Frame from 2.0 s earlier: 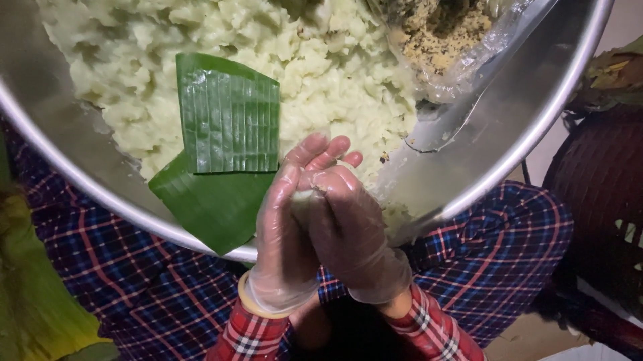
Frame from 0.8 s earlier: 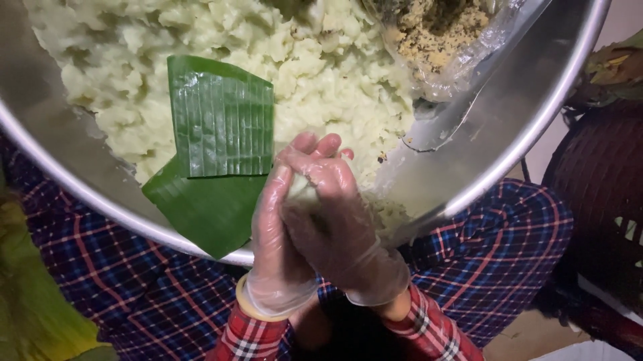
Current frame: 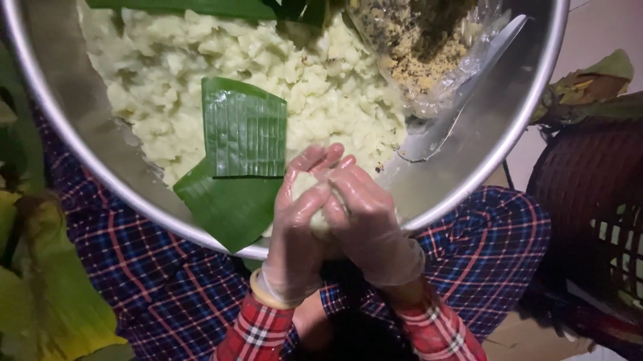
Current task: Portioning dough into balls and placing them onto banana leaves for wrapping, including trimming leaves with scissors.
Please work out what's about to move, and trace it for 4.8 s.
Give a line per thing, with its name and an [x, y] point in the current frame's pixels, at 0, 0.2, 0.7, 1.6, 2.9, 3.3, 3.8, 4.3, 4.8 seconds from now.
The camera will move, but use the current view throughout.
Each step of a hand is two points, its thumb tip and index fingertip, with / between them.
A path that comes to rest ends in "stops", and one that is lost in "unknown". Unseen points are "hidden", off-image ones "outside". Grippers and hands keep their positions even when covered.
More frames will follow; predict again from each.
left hand: [324, 196]/[329, 147] [308, 189]/[310, 144] [314, 186]/[318, 138] [334, 191]/[310, 149] [310, 178]/[328, 138] [314, 179]/[330, 141] stops
right hand: [327, 193]/[326, 189] [319, 230]/[339, 169] [326, 235]/[325, 191] [385, 197]/[383, 194] [316, 189]/[317, 177] [321, 190]/[315, 187] [314, 196]/[312, 185] [314, 201]/[308, 189] [314, 203]/[306, 188]

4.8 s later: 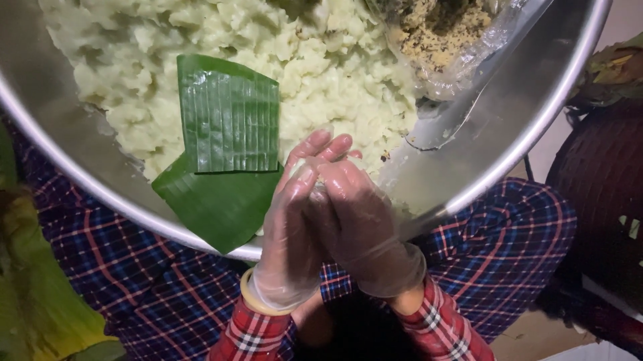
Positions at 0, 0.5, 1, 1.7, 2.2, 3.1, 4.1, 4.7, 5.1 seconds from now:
pale green dough ball: [313, 185] [311, 184] [309, 183] [307, 183] [323, 187] [318, 182] [309, 164] [314, 159] [314, 155]
left hand: [306, 175]/[330, 132] [299, 175]/[326, 134] [297, 171]/[325, 133] [301, 169]/[325, 135] [316, 193]/[322, 137] [326, 167]/[309, 127] [322, 166]/[295, 109] [322, 163]/[304, 106] [318, 153]/[302, 100]
right hand: [312, 198]/[303, 181] [310, 199]/[307, 183] [310, 200]/[303, 182] [312, 201]/[304, 187] [337, 191]/[316, 150] [332, 179]/[329, 159] [397, 49]/[399, 28] [395, 26]/[408, 25] [402, 72]/[401, 62]

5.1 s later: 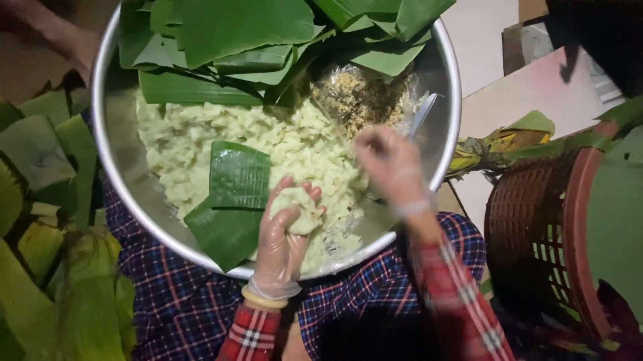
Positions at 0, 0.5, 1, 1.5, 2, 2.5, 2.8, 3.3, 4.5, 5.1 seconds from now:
pale green dough ball: [297, 210] [299, 204] [294, 213] [325, 223] [325, 224] [253, 211] [253, 213] [232, 222] [236, 219] [220, 210]
glossy ribbed banana leaf piece: [239, 176] [239, 176] [239, 176] [237, 167] [270, 201] [250, 220] [246, 214] [263, 207] [238, 200] [217, 204]
smooth small banana leaf piece: [223, 233] [223, 233] [223, 233] [223, 233] [264, 220] [253, 219] [245, 219] [266, 216] [236, 206] [209, 213]
left hand: [299, 208]/[289, 175] [271, 197]/[283, 170] [279, 204]/[289, 164] [229, 167]/[213, 162] [248, 202]/[221, 167] [216, 214]/[196, 189] [226, 224]/[206, 226] [210, 227]/[240, 199] [243, 221]/[211, 186] [184, 205]/[227, 180]
right hand: [352, 154]/[351, 148] [306, 196]/[319, 160] [289, 228]/[291, 187] [319, 196]/[320, 194] [294, 208]/[305, 207] [244, 209]/[233, 179] [254, 215]/[235, 184] [235, 237]/[220, 217] [249, 230]/[225, 191] [222, 231]/[238, 181]

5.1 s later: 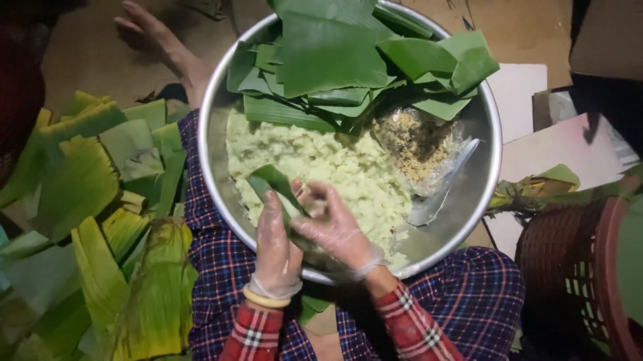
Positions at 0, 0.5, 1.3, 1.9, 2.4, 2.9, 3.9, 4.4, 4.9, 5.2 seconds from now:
glossy ribbed banana leaf piece: [283, 206] [278, 232] [284, 206] hidden hidden hidden hidden hidden hidden hidden
smooth small banana leaf piece: [283, 209] [282, 235] [285, 208] hidden hidden hidden hidden hidden hidden hidden
pale green dough ball: hidden hidden hidden hidden hidden hidden [356, 253] [297, 216] [302, 210] [311, 202]
left hand: [270, 198]/[298, 185] [266, 200]/[288, 213] [263, 183]/[286, 205] [158, 259]/[159, 257] [160, 248]/[136, 217] [283, 84]/[278, 57] [272, 202]/[285, 189] [292, 194]/[293, 183] [309, 201]/[309, 186] [311, 205]/[320, 188]
right hand: [291, 225]/[301, 189] [292, 235]/[287, 225] [293, 219]/[289, 208] [317, 233]/[310, 211] [310, 250]/[308, 231] [310, 269]/[298, 227] [335, 254]/[334, 256] [293, 224]/[293, 209] [415, 168]/[418, 156] [420, 178]/[418, 174]

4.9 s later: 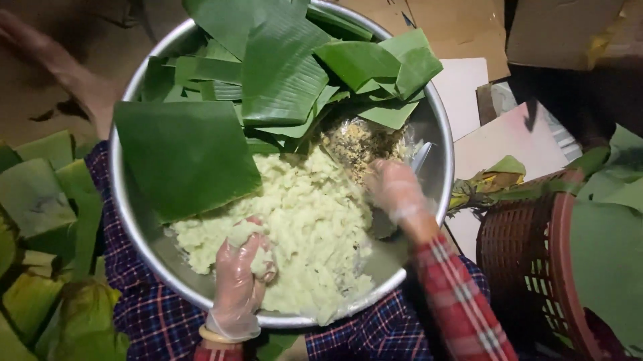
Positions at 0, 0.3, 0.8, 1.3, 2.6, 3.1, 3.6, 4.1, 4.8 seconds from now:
large square banana leaf piece: [188, 157] [188, 157] [188, 157] [188, 157] [188, 157] [195, 154] [217, 197] [251, 232] [251, 245]
pale green dough ball: [252, 248] [261, 238] [261, 238] [249, 236] [247, 262] [282, 274] [299, 264] [239, 265] [236, 270]
left hand: [258, 237]/[258, 219] [261, 242]/[270, 219] [257, 230]/[260, 210] [219, 223]/[248, 210] [228, 251]/[245, 211] [133, 164]/[137, 161] [188, 235]/[167, 191] [226, 293]/[216, 260] [181, 251]/[205, 227]
right hand: [369, 180]/[372, 167] [377, 187]/[375, 183] [359, 187]/[361, 179] [251, 255]/[240, 222] [239, 273]/[235, 234] [270, 261]/[270, 253] [286, 266]/[279, 233] [237, 264]/[224, 232] [237, 275]/[222, 235]

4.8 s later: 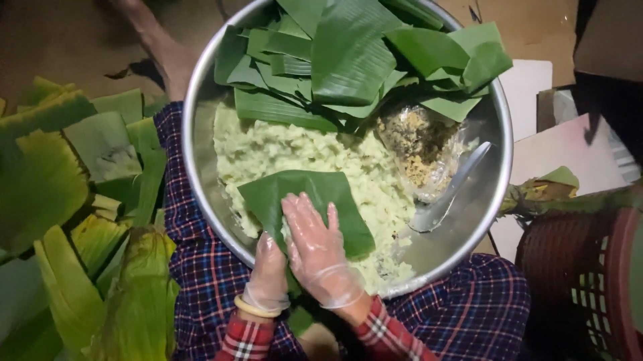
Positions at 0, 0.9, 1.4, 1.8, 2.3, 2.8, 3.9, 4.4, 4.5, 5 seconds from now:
large square banana leaf piece: [304, 216] [307, 227] [304, 242] [315, 248] [300, 210] [290, 212] [275, 237] [244, 287] hidden hidden
pale green dough ball: [291, 236] [299, 243] [296, 256] [305, 265] [303, 256] [301, 244] hidden hidden hidden hidden
narrow banana leaf strip: hidden hidden [396, 168] [398, 184] stops
left hand: [245, 209]/[264, 191] [289, 253]/[280, 222] [293, 241]/[297, 224] [289, 238]/[302, 228] [284, 217]/[299, 196] [295, 211]/[310, 220] [270, 221]/[294, 230] [243, 258]/[242, 254] [193, 272]/[191, 263] [183, 240]/[169, 203]
right hand: [292, 241]/[284, 200] [337, 229]/[360, 171] [391, 189]/[394, 168] [318, 212]/[319, 207] [297, 243]/[294, 213] [310, 254]/[306, 241] [303, 257]/[295, 244] [276, 296]/[267, 250] [313, 250]/[316, 211] [339, 259]/[338, 241]

